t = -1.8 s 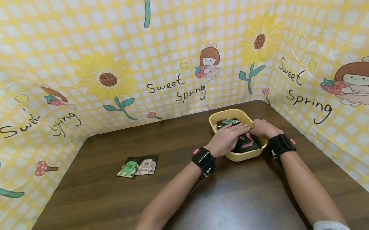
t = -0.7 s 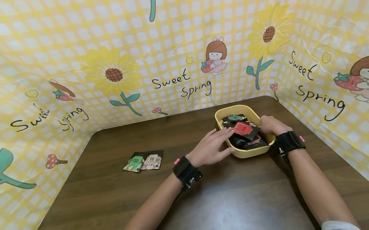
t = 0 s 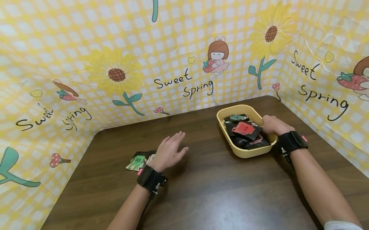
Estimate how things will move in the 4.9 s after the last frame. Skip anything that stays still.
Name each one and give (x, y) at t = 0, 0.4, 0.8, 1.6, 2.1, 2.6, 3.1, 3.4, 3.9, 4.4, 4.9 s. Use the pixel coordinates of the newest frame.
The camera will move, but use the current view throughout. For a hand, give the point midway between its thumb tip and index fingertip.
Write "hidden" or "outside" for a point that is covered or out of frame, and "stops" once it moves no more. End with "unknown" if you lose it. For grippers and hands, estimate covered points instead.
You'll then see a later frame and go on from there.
green and black tea packet: (138, 162) (139, 162) (140, 162) (141, 156) (142, 149) (154, 142) (193, 130) (217, 123) hidden hidden hidden
left hand: (181, 140) (152, 145) (140, 155) (140, 153) (137, 149) (149, 141) (187, 131) (209, 124) (231, 115) (243, 114) (236, 120)

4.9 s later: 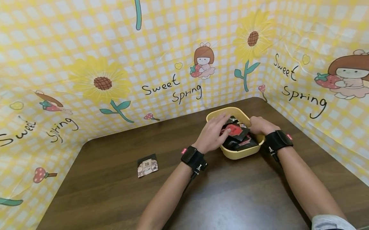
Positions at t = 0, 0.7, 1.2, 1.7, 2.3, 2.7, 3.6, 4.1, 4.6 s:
beige and black tea packet: (147, 166) (147, 166) (150, 165) (152, 163) (152, 162) (151, 162) (150, 160) (155, 155) (203, 130)
left hand: (223, 122) (186, 138) (159, 154) (153, 163) (148, 163) (147, 162) (145, 161) (150, 152) (199, 131)

